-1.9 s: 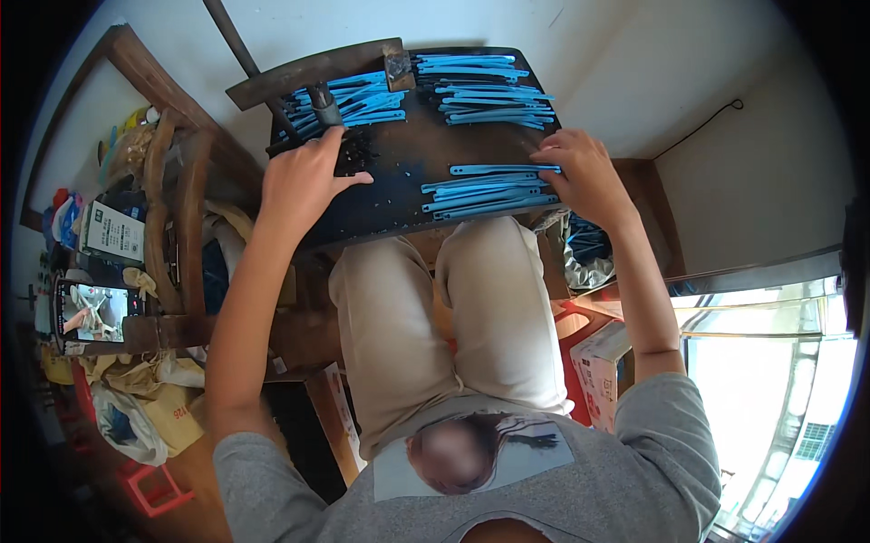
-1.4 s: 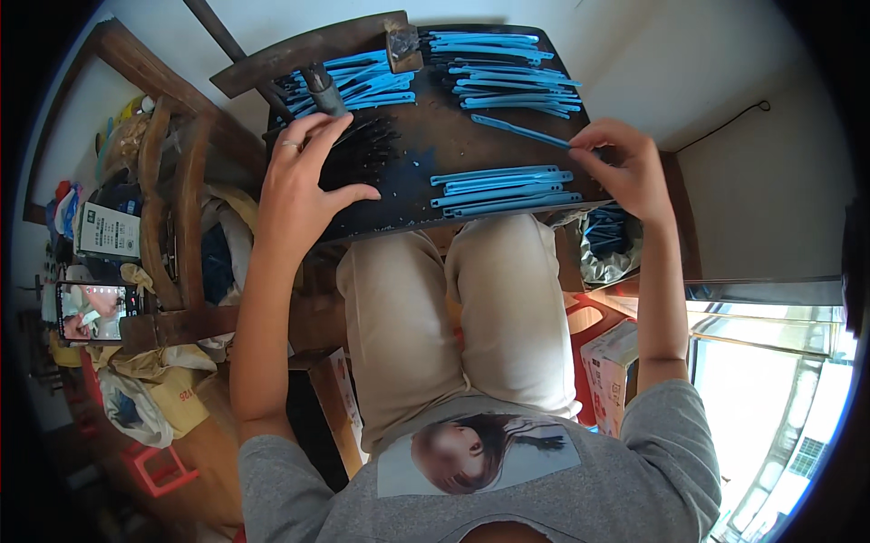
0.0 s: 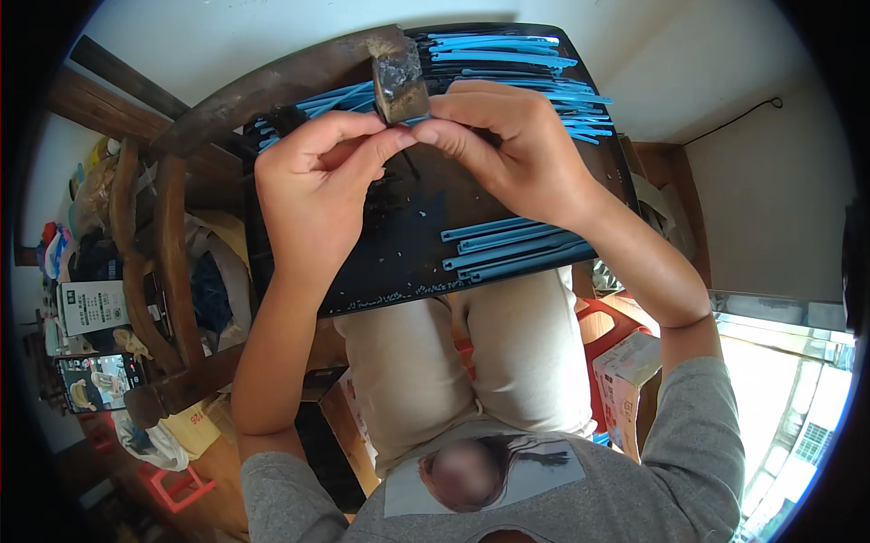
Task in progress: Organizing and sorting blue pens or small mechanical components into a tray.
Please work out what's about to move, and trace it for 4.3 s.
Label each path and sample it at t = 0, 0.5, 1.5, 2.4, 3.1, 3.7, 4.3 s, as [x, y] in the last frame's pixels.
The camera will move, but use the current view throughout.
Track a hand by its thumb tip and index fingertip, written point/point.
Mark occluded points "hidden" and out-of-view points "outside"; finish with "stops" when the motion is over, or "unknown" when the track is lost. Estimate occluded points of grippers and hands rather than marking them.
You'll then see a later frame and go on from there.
blue plastic strip: hidden hidden [506, 180] [486, 223] [497, 189] [496, 154] [523, 148]
blue plastic strip: hidden hidden hidden hidden [457, 162] [421, 122] [462, 121]
black plastic pin: [408, 162] [407, 161] [486, 184] hidden [470, 199] hidden hidden
black plastic pin: hidden hidden hidden [350, 178] [382, 145] [400, 133] [419, 120]
left hand: [400, 132]/[389, 127] [408, 130]/[394, 126] [363, 244]/[358, 222] [357, 195]/[357, 172] [382, 148]/[379, 131] [390, 149]/[386, 133] [411, 141]/[403, 131]
right hand: [419, 141]/[426, 130] [411, 134]/[404, 124] [467, 195]/[502, 173] [492, 239]/[490, 219] [485, 179]/[457, 152] [490, 153]/[431, 107] [475, 138]/[463, 109]

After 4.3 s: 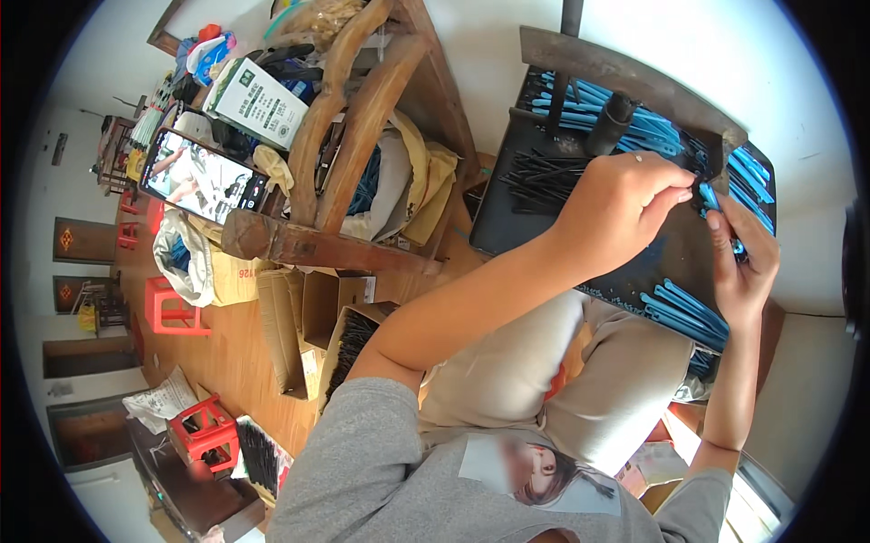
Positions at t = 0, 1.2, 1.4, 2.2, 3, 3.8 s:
blue plastic strip: [737, 247] [775, 269] [774, 270] [769, 272] [758, 285] [747, 291]
left hand: [682, 191]/[683, 180] [697, 272]/[685, 256] [696, 280]/[681, 262] [697, 240]/[667, 249] [698, 234]/[660, 249] unknown
right hand: [711, 218]/[716, 192] [769, 247]/[754, 233] [768, 251]/[750, 242] [764, 238]/[742, 250] [745, 243]/[736, 261] [727, 244]/[730, 266]

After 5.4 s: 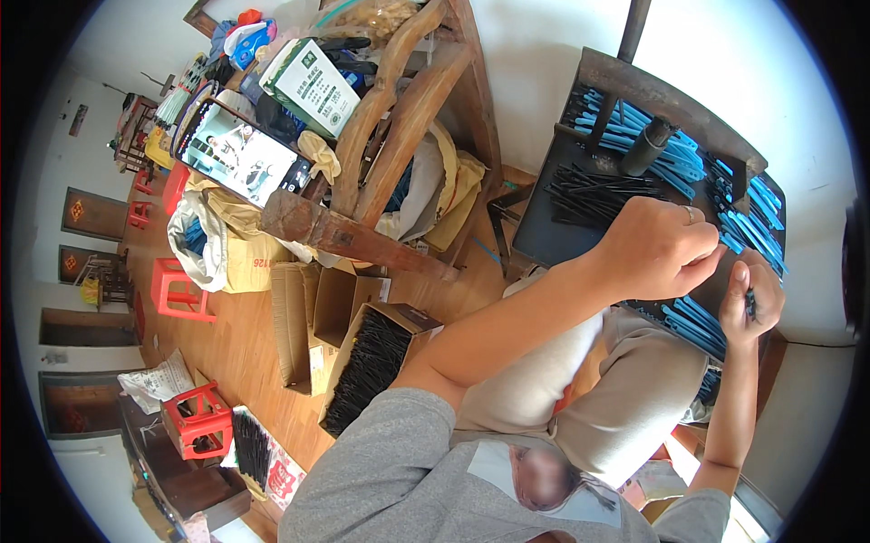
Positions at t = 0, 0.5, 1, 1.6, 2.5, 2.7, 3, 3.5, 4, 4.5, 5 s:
blue plastic strip: [750, 304] [749, 304] [748, 302] [748, 301] [748, 302] [749, 303] [752, 302] [751, 302] [752, 306] [753, 291] [755, 276]
left hand: [711, 249]/[684, 258] [710, 250]/[682, 259] [711, 251]/[685, 258] [710, 250]/[684, 257] [711, 251]/[687, 258] [712, 251]/[688, 258] [712, 251]/[689, 257] [711, 251]/[688, 256] [711, 248]/[684, 257] [709, 243]/[680, 253] [646, 211]/[624, 227]

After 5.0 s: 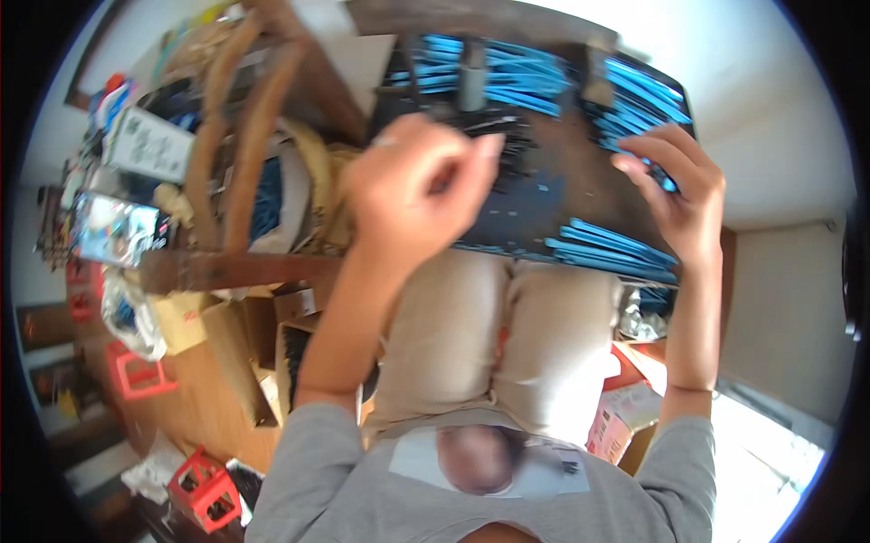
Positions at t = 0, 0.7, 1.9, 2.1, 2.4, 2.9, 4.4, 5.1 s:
blue plastic strip: [661, 178] [626, 235] [663, 181] [664, 181] [662, 186] [659, 190] [664, 195] [666, 197]
blue plastic strip: hidden hidden [623, 131] [624, 128] [620, 135] [618, 138] [628, 146] [629, 148]
black plastic pin: hidden hidden [583, 97] [590, 113] [595, 121] [594, 122] [604, 127] [604, 126]
left hand: [487, 143]/[460, 170] [439, 192]/[447, 174] [569, 115]/[562, 102] [576, 130]/[571, 119] [579, 143]/[573, 130] [577, 141]/[572, 132] [583, 144]/[575, 132] [585, 146]/[578, 132]
right hand: [621, 161]/[631, 146] [617, 241]/[615, 217] [626, 154]/[618, 120] [625, 149]/[626, 122] [624, 151]/[626, 127] [623, 157]/[626, 139] [627, 159]/[633, 145] [629, 161]/[634, 148]

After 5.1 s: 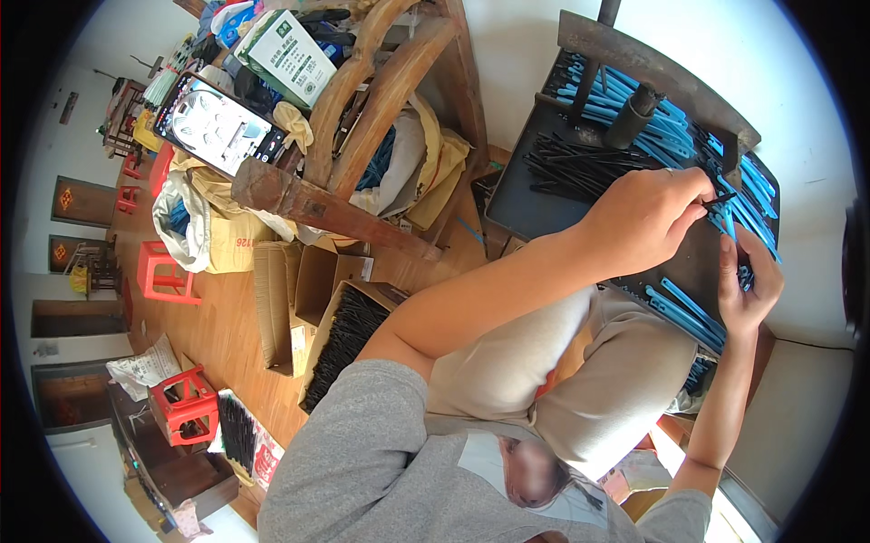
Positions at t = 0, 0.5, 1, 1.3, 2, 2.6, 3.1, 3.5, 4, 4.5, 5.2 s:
blue plastic strip: [745, 278] [744, 277] [744, 276] [744, 275] [745, 277] [744, 274] [745, 271] [735, 262] [722, 250] [727, 239] [725, 237]
blue plastic strip: [729, 225] [727, 224] [728, 222] [728, 223] [729, 221] [728, 218] [731, 216] [731, 207] [705, 195] [707, 182] [700, 179]
black plastic pin: [719, 201] [718, 201] [720, 199] [720, 199] [710, 190] [710, 194] [711, 193] [698, 187] [681, 180] stops
left hand: [699, 213]/[699, 199] [699, 212]/[699, 202] [700, 212]/[699, 199] [700, 211]/[698, 198] [695, 201]/[695, 189] [694, 206]/[696, 192] [694, 205]/[695, 191] [699, 200]/[699, 183] [678, 187]/[682, 177] [677, 181]/[682, 171] [674, 177]/[683, 167]
right hand: [726, 237]/[732, 227] [724, 236]/[732, 227] [725, 236]/[732, 225] [724, 235]/[731, 224] [724, 234]/[733, 227] [725, 233]/[733, 224] [727, 229]/[733, 222] [730, 223]/[734, 214] [707, 235]/[716, 208] [708, 218]/[716, 191] [705, 220]/[715, 187]

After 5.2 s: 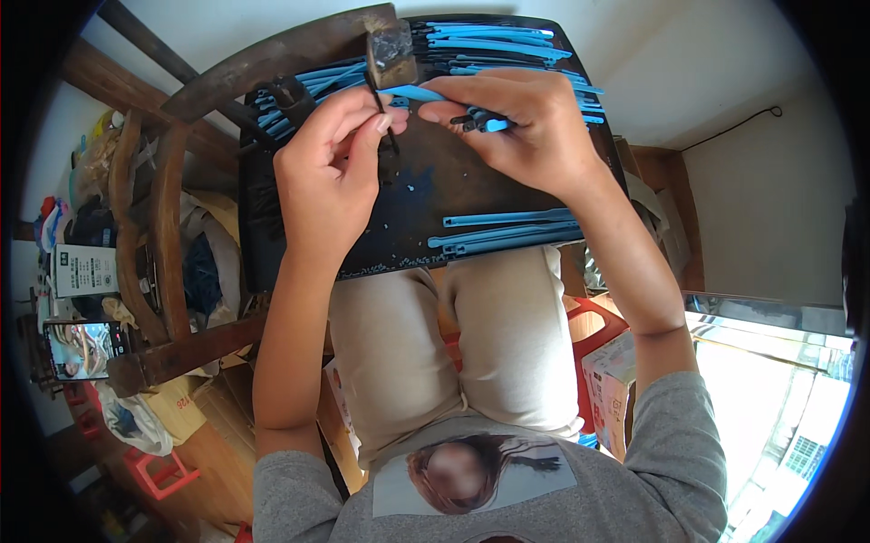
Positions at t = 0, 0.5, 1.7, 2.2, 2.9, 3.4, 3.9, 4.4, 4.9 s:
blue plastic strip: [492, 124] [431, 132] [716, 348] [680, 350] [528, 207] [530, 210] [502, 160] [481, 130] [488, 134]
blue plastic strip: [417, 94] [386, 99] [733, 328] [695, 335] [500, 196] [492, 194] [470, 144] [444, 115] [454, 119]
blue plastic strip: hidden hidden hidden [530, 229] [481, 212] [463, 172] [441, 126] [412, 97] [421, 99]
black plastic pin: [385, 118] hidden hidden hidden hidden [461, 196] [432, 147] [406, 120] hidden
black plastic pin: hidden hidden hidden hidden hidden hidden [372, 106] [379, 106] [389, 112]
left hand: [382, 119]/[385, 100] [353, 124]/[347, 102] [368, 292]/[349, 265] [324, 277]/[323, 272] [323, 222]/[329, 202] [324, 221]/[333, 210] [362, 108]/[365, 92] [380, 113]/[379, 99] [385, 115]/[387, 103]
right hand: [459, 124]/[437, 87] [433, 143]/[428, 117] [709, 328]/[676, 297] [640, 324]/[625, 304] [518, 214]/[508, 192] [525, 216]/[508, 187] [462, 165]/[445, 119] [444, 132]/[421, 83] [459, 132]/[426, 84]

